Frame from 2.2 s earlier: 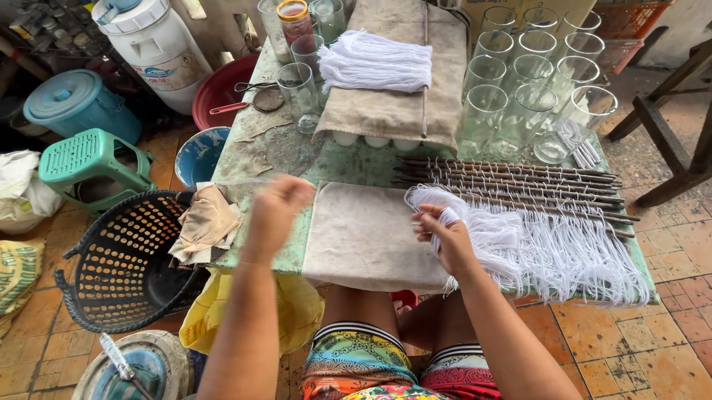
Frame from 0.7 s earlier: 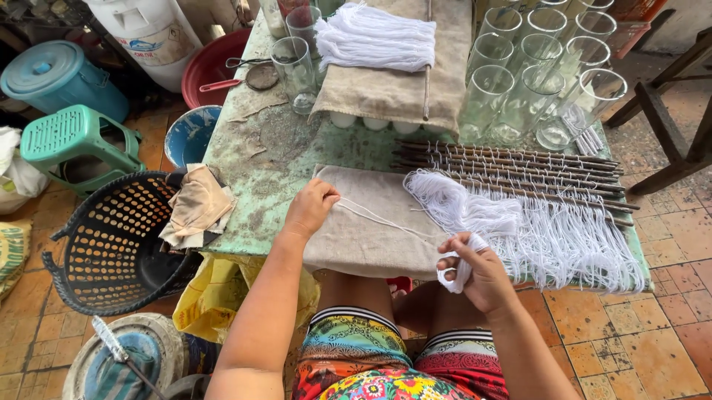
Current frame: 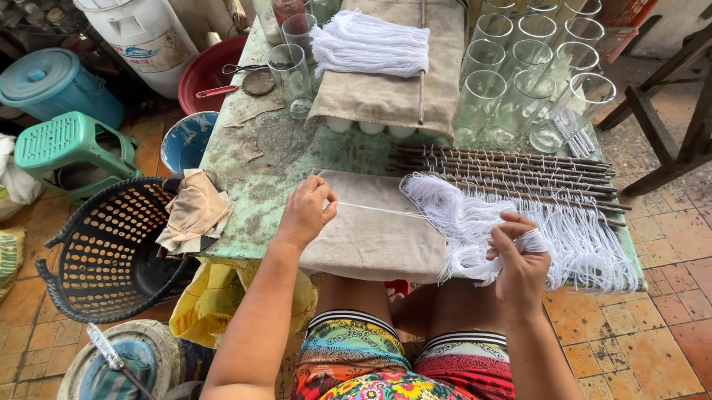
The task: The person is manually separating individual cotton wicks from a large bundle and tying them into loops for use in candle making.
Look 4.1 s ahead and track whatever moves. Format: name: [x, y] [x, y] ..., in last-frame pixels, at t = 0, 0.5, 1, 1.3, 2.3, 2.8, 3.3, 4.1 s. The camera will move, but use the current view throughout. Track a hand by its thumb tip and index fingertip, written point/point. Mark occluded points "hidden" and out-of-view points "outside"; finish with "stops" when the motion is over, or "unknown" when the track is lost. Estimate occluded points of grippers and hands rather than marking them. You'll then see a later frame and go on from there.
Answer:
small bunch of white wick loops: [531, 242] [465, 244] [423, 272] [454, 240] [449, 243] [452, 259] [465, 205] [434, 214]
single white cotton wick: [400, 213] [426, 236] [403, 246] [421, 229] [435, 232] [434, 245] hidden hidden
single white cotton wick: hidden hidden hidden hidden hidden hidden [417, 194] [366, 206]
left hand: [335, 204]/[331, 204] [428, 239]/[429, 229] [434, 257]/[432, 250] [418, 229]/[419, 224] [431, 235]/[431, 230] [438, 246]/[439, 237] [410, 178]/[406, 180] [329, 204]/[325, 204]
right hand: [495, 229]/[496, 232] [424, 238]/[427, 236] [418, 248]/[414, 247] [427, 236]/[424, 238] [454, 225]/[449, 235] [424, 280]/[418, 269] [444, 201]/[438, 192] [405, 219]/[404, 199]

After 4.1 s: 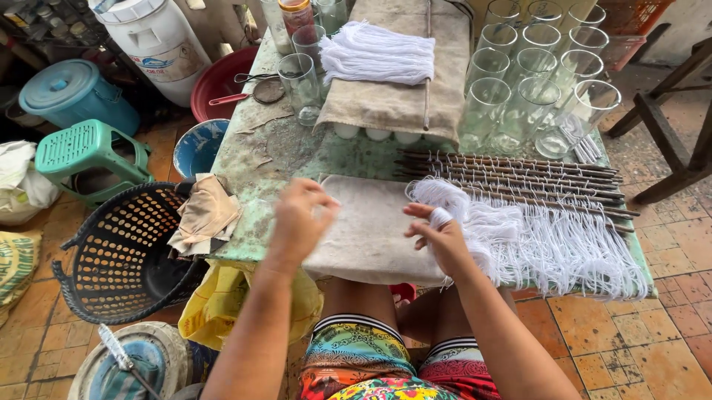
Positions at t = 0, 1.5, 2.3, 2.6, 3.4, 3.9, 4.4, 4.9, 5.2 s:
small bunch of white wick loops: [441, 219] [469, 262] [519, 239] [449, 246] [452, 247] [463, 248] [448, 258] [491, 253] [495, 214]
single white cotton wick: [373, 211] [400, 231] [408, 227] [431, 232] [426, 233] [432, 240] [440, 243] hidden hidden
left hand: [337, 208]/[333, 208] [350, 219]/[346, 218] [339, 226]/[334, 224] [430, 243]/[433, 225] [422, 234]/[420, 231] [428, 242]/[427, 240] [436, 246]/[434, 242] [440, 244]/[442, 239] [418, 182]/[417, 182]
right hand: [412, 224]/[411, 204] [473, 234]/[471, 237] [481, 230]/[483, 230] [417, 241]/[414, 237] [428, 243]/[426, 242] [432, 242]/[436, 235] [460, 238]/[452, 247] [545, 227]/[533, 217] [479, 209]/[469, 188]

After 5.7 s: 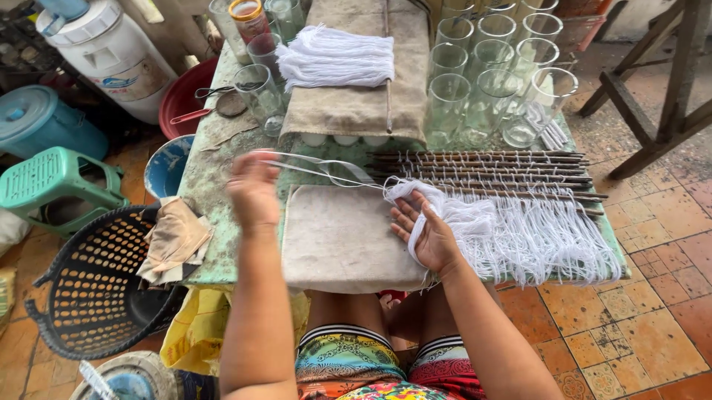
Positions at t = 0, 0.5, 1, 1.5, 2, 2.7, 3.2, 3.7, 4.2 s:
small bunch of white wick loops: [422, 220] [400, 233] [425, 245] [462, 267] [463, 267] [474, 268] [483, 271] [477, 281] [422, 250]
single white cotton wick: [328, 173] [358, 223] [377, 241] [365, 236] [365, 230] [373, 241] [379, 256] [384, 241] [382, 233]
single white cotton wick: [328, 162] [261, 249] [261, 249] [261, 249] [289, 232] [284, 245] stops
left hand: [260, 155]/[262, 160] [359, 242]/[355, 239] [359, 260]/[353, 256] [297, 231]/[297, 228] [307, 263]/[302, 267] [367, 263]/[361, 262] [340, 241]/[336, 241] [342, 229]/[336, 229] [375, 239]/[376, 246]
right hand: [423, 203]/[413, 191] [371, 250]/[369, 216] [410, 232]/[406, 237] [457, 245]/[454, 249] [462, 248]/[460, 250] [461, 273]/[458, 276] [465, 276]/[465, 277] [478, 263]/[473, 263] [391, 262]/[389, 256]

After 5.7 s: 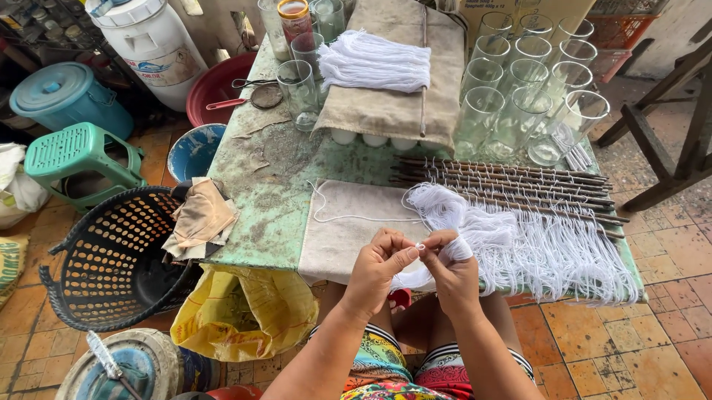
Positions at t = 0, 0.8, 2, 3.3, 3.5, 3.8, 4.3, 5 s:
wooden stick with white wick loops: [398, 66] [398, 66] [398, 66] [407, 60] [405, 56] outside [388, 226] outside
small bunch of white wick loops: [456, 250] [439, 261] [443, 287] [518, 248] [527, 249] [534, 267] [583, 324] outside
single white cotton wick: [421, 247] [421, 255] [438, 269] hidden hidden hidden hidden hidden
left hand: [418, 249]/[416, 248] [419, 249]/[419, 246] [439, 271]/[447, 269] [438, 98]/[420, 86] [428, 77]/[418, 79] [337, 69]/[334, 47] [232, 288]/[249, 255] outside/[362, 341]
right hand: [421, 247]/[424, 246] [408, 288]/[418, 282] [418, 318]/[422, 323] [522, 252]/[523, 251] [532, 251]/[530, 253] [546, 258]/[542, 260] [629, 301]/[611, 307] [416, 382]/[409, 379]

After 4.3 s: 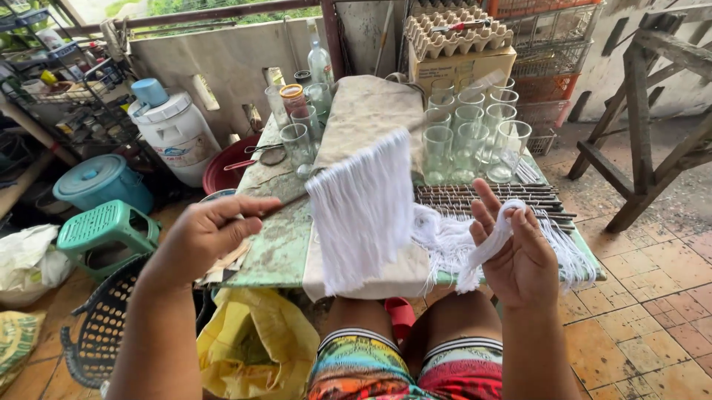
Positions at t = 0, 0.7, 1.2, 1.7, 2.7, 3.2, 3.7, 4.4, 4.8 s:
wooden stick with white wick loops: [358, 189] [335, 322] [326, 326] [334, 334] [375, 325] [366, 304] [420, 320] [337, 48] [382, 120]
small bunch of white wick loops: [495, 236] [395, 311] [463, 292] [470, 282] [449, 274] [382, 291] hidden hidden hidden
left hand: [258, 227]/[269, 206] [350, 321]/[350, 279] [316, 325]/[315, 298] [316, 339]/[318, 312] [354, 328]/[361, 304] [373, 305]/[371, 285] [423, 319]/[424, 288] [328, 62]/[332, 39] [395, 159]/[403, 148]
right hand: [518, 213]/[506, 216] [390, 297]/[384, 294] [467, 244]/[470, 243] [465, 258]/[481, 226] [418, 286]/[448, 271] [351, 352]/[371, 272] [460, 287]/[394, 246] [476, 240]/[478, 224] [492, 242]/[494, 227]

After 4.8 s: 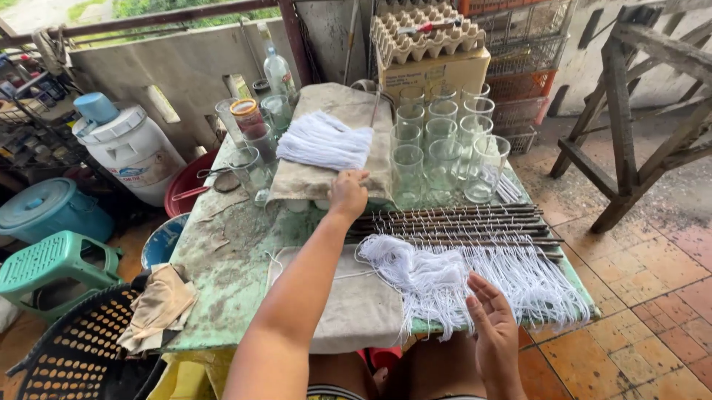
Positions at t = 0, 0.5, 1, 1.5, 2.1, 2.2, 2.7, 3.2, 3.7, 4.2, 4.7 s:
single white cotton wick: [345, 276] [323, 288] [358, 339] [380, 342] [345, 313] [347, 313] [356, 308] [361, 296] [352, 303] [360, 333] [344, 319]
left hand: [360, 189]/[368, 175] [306, 278]/[307, 274] [363, 344]/[366, 345] [374, 345]/[380, 345] [289, 308]/[288, 307] [292, 312]/[291, 311] [312, 314]/[310, 310] [309, 296]/[305, 298] [299, 297]/[296, 298] [368, 328]/[372, 312] [306, 322]/[307, 313]
right hand: [471, 301]/[473, 278] [434, 319]/[433, 298] [368, 358]/[367, 314] [398, 341]/[392, 329] [429, 289]/[425, 279] [429, 289]/[426, 279] [429, 285]/[424, 278] [438, 276]/[437, 268] [418, 287]/[438, 258] [370, 328]/[394, 286] [404, 302]/[428, 270]

